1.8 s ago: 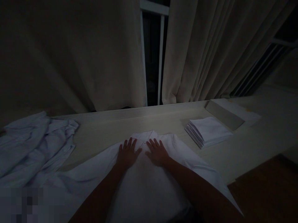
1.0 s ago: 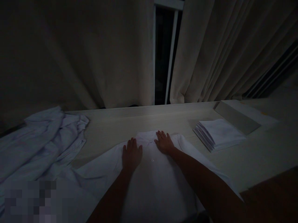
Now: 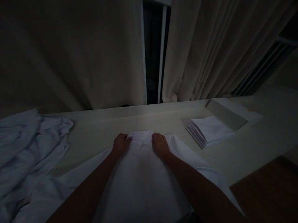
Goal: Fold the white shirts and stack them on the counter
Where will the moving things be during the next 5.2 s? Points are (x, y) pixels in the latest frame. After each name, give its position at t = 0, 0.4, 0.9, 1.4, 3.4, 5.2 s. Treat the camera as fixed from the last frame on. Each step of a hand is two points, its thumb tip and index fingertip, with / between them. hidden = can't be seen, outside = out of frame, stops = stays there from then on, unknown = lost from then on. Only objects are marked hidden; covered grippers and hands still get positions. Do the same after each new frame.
white collared shirt: (142, 180) (142, 179) (145, 188) (140, 199) (148, 200) (138, 206)
left hand: (131, 139)/(129, 139) (131, 139)/(129, 141) (110, 184)/(112, 173) outside (111, 217)/(114, 203) (77, 212)/(82, 208)
right hand: (154, 141)/(152, 136) (153, 142)/(151, 138) (153, 142)/(153, 142) (137, 181)/(135, 184) (194, 172)/(195, 174) (90, 163)/(102, 160)

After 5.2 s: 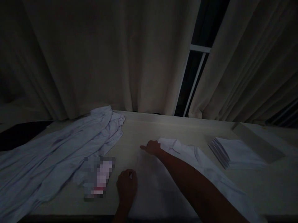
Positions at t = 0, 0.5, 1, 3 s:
left hand: (134, 171)/(134, 172) (128, 176)/(130, 175) (145, 167)/(139, 155) (134, 157)/(131, 154)
right hand: (142, 145)/(147, 146) (139, 143)/(139, 142) (189, 163)/(186, 159) (188, 181)/(186, 177)

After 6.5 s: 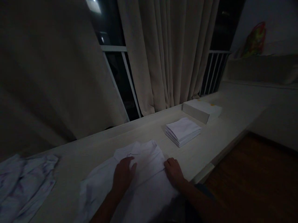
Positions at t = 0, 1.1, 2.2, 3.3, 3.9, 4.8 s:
white collared shirt: (139, 185) (146, 173) (141, 177) (133, 192) (133, 189) (133, 189)
left hand: (134, 164)/(133, 159) (160, 138)/(158, 137) (157, 139)/(155, 141) (82, 194)/(75, 195) (112, 191)/(103, 179) (111, 193)/(101, 183)
right hand: (167, 167)/(165, 166) (167, 164)/(165, 163) (160, 166)/(162, 157) (161, 165)/(161, 160) (150, 153)/(155, 144) (148, 155)/(153, 145)

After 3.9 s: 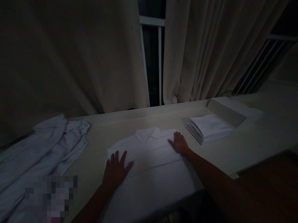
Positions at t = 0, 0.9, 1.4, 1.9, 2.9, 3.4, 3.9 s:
white collared shirt: (151, 168) (151, 168) (145, 172) (144, 173) (140, 175) (139, 179) (133, 185)
left hand: (132, 165)/(125, 153) (131, 167)/(123, 156) (121, 161)/(115, 155) (121, 162)/(114, 155) (104, 158)/(106, 153) (101, 187)/(102, 189) unknown
right hand: (169, 141)/(175, 134) (168, 143)/(173, 134) (136, 133)/(136, 130) unknown

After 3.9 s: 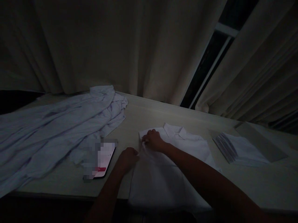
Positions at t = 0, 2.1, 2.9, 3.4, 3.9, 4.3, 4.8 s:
white collared shirt: (170, 167) (169, 168) (169, 162) (176, 162) (176, 166) (175, 162) (186, 160)
right hand: (148, 143)/(144, 143) (137, 136)/(138, 137) (208, 158)/(207, 152) (223, 167)/(222, 167) (228, 168)/(226, 161) (222, 169)/(221, 163) (230, 172)/(226, 168)

